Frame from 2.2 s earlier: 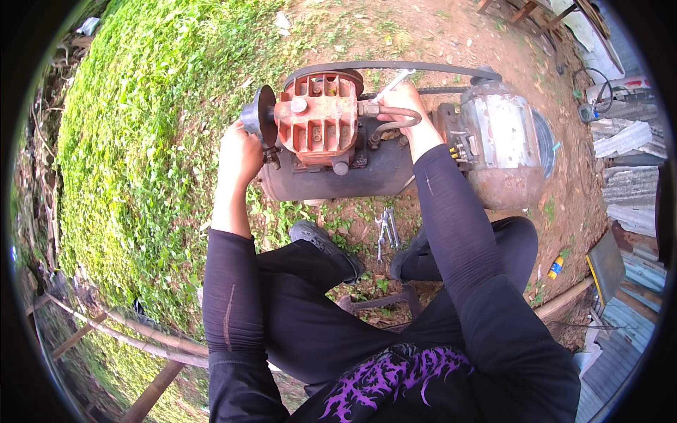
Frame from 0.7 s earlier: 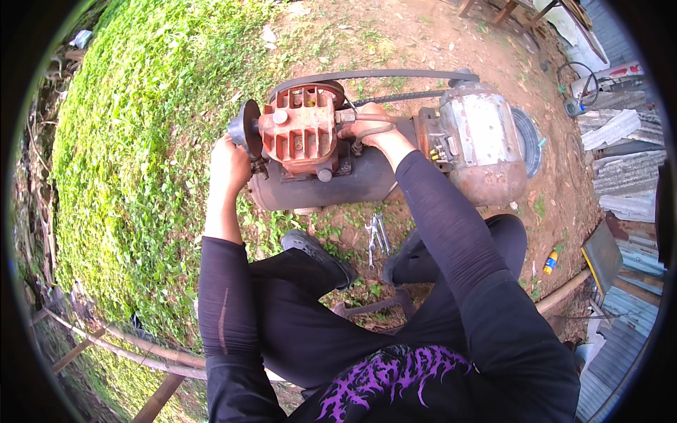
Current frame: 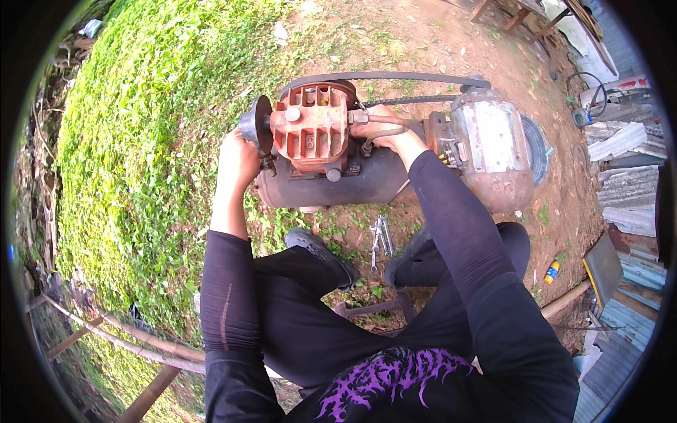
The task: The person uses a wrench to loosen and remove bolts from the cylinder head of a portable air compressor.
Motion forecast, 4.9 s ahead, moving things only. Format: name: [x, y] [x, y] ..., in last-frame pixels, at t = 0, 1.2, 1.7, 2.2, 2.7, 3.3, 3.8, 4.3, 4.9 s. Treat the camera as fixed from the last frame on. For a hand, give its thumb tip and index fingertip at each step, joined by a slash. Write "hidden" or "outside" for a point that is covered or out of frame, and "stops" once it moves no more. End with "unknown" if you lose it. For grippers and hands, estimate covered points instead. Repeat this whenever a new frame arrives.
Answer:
silver combination wrench: [361, 108] [364, 105] [391, 99] [408, 228] [411, 217] [378, 218] [278, 199] [277, 135] [283, 129]
left hand: [250, 145]/[248, 136] [248, 143]/[247, 136] [249, 145]/[250, 138] [250, 134]/[255, 132] [256, 152]/[252, 136] [265, 142]/[268, 130] [264, 199]/[254, 201] [262, 131]/[260, 133] [272, 123]/[266, 123]
right hand: [350, 131]/[352, 129] [353, 135]/[352, 127] [378, 122]/[376, 120] [393, 238]/[394, 238] [411, 209]/[408, 210] [384, 229]/[382, 230] [297, 201]/[296, 190] [410, 196]/[405, 184] [402, 170]/[407, 153]

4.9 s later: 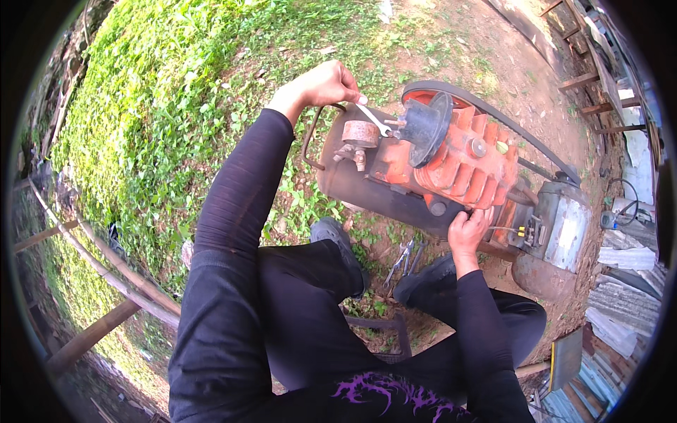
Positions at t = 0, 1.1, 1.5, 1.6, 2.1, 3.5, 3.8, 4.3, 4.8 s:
silver combination wrench: [370, 115] [396, 113] [339, 127] [337, 130] [376, 111] [375, 106] [374, 115] [370, 109] [365, 109]
left hand: [361, 103]/[352, 99] [404, 89]/[395, 82] [348, 113]/[332, 117] [339, 116]/[323, 121] [370, 92]/[358, 88] [360, 89]/[358, 94] [360, 94]/[358, 97] [359, 91]/[354, 93] [354, 92]/[350, 94]
right hand: [464, 211]/[475, 197] [456, 203]/[461, 200] [458, 206]/[466, 195] [460, 210]/[467, 200] stops

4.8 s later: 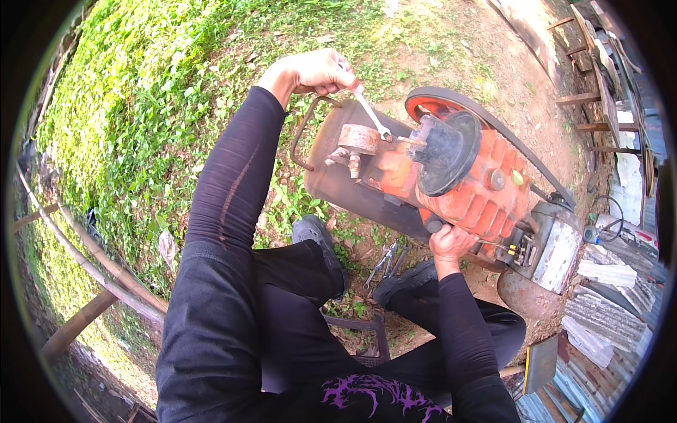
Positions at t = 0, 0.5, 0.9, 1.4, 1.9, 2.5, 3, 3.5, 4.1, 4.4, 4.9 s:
silver combination wrench: [366, 107] [373, 104] [328, 135] [370, 121] [369, 116] [380, 112] [359, 129] [377, 114] [372, 116] [362, 135] [360, 118]
left hand: [356, 87]/[351, 89] [377, 82]/[362, 81] [327, 130]/[317, 142] [364, 110]/[350, 106] [360, 102]/[349, 98] [380, 102]/[363, 83] [342, 127]/[326, 131] [364, 103]/[352, 102] [366, 112]/[353, 106] [341, 133]/[330, 141] [357, 114]/[341, 110]

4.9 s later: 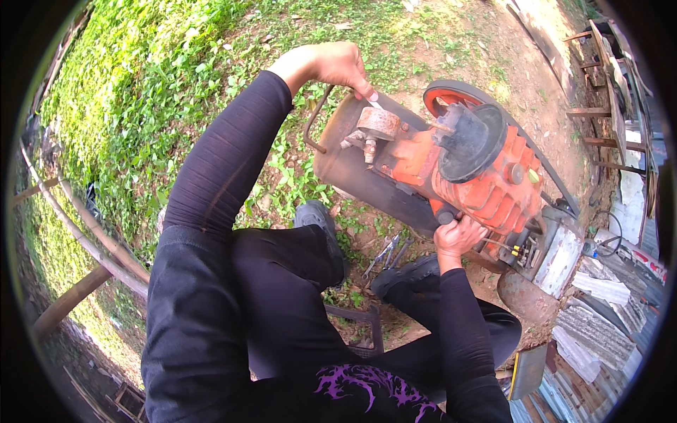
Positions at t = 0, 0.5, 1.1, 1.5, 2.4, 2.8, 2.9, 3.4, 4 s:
silver combination wrench: [376, 105] [388, 109] [388, 108] [388, 107] [401, 106] [372, 119] [379, 118] [385, 116] [375, 103]
left hand: [374, 100]/[357, 95] [381, 100]/[369, 93] [378, 98]/[371, 90] [379, 99]/[371, 91] [404, 97]/[386, 79] [371, 114]/[348, 114] [365, 114]/[347, 118] [376, 102]/[360, 90] [371, 95]/[360, 85]
right hand: [455, 215]/[463, 212] [455, 217]/[462, 210] [455, 216]/[464, 206] [455, 217]/[464, 207] [454, 216]/[465, 214] [451, 216]/[458, 212] [451, 215]/[457, 213] [438, 262]/[438, 250] [493, 307]/[482, 297]

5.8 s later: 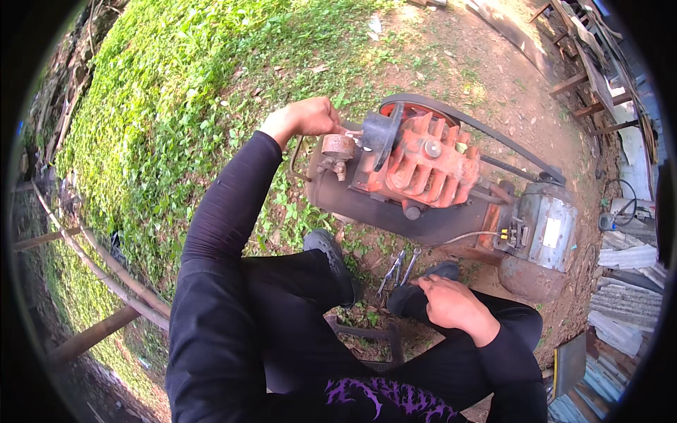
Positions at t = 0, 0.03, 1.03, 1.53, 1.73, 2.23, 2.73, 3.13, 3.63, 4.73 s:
silver combination wrench: [350, 133] [342, 133] [355, 137] [348, 136] [337, 134] [357, 138] [352, 142] [351, 139] [357, 140] [191, 141]
left hand: [337, 132]/[325, 134] [337, 136]/[324, 137] [339, 129]/[333, 126] [336, 136]/[321, 142] [329, 135]/[310, 138] [338, 129]/[326, 128] [336, 145]/[327, 149] [340, 134]/[330, 138] [348, 147]/[341, 157] [164, 161]/[174, 166]
right hand: [434, 300]/[421, 282] [435, 299]/[422, 282] [431, 295]/[417, 276] [428, 291]/[416, 271] [428, 298]/[416, 279] [429, 298]/[418, 278] [426, 296]/[414, 277] [422, 302]/[410, 278] [408, 295]/[390, 275] [159, 169]/[178, 164]

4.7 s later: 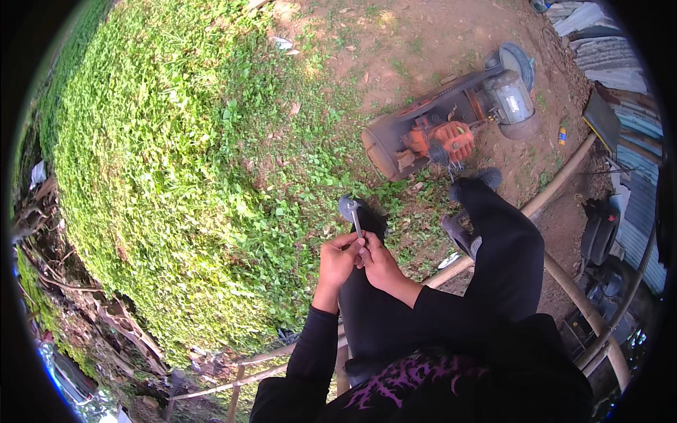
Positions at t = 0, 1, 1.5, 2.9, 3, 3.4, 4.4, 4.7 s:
silver combination wrench: [357, 222] [370, 193] [437, 202] [544, 129] [543, 124] [543, 96] [513, 167] [381, 246]
portable air compressor with orange pump: [446, 118] [446, 118] [445, 124] [426, 148] [426, 145] [441, 137] [425, 136] [427, 142]
left hand: [362, 242]/[365, 238] [373, 202]/[376, 205] [367, 142]/[374, 153] [346, 197]/[351, 198] [349, 198]/[354, 199] [363, 204]/[369, 206] [353, 194]/[362, 200] [354, 255]/[358, 255]
right hand: [360, 247]/[359, 236] [376, 211]/[375, 211] [427, 208]/[429, 208] [518, 125]/[522, 124] [519, 120]/[522, 120] [520, 98]/[523, 97] [513, 167]/[505, 178] [380, 253]/[374, 256]

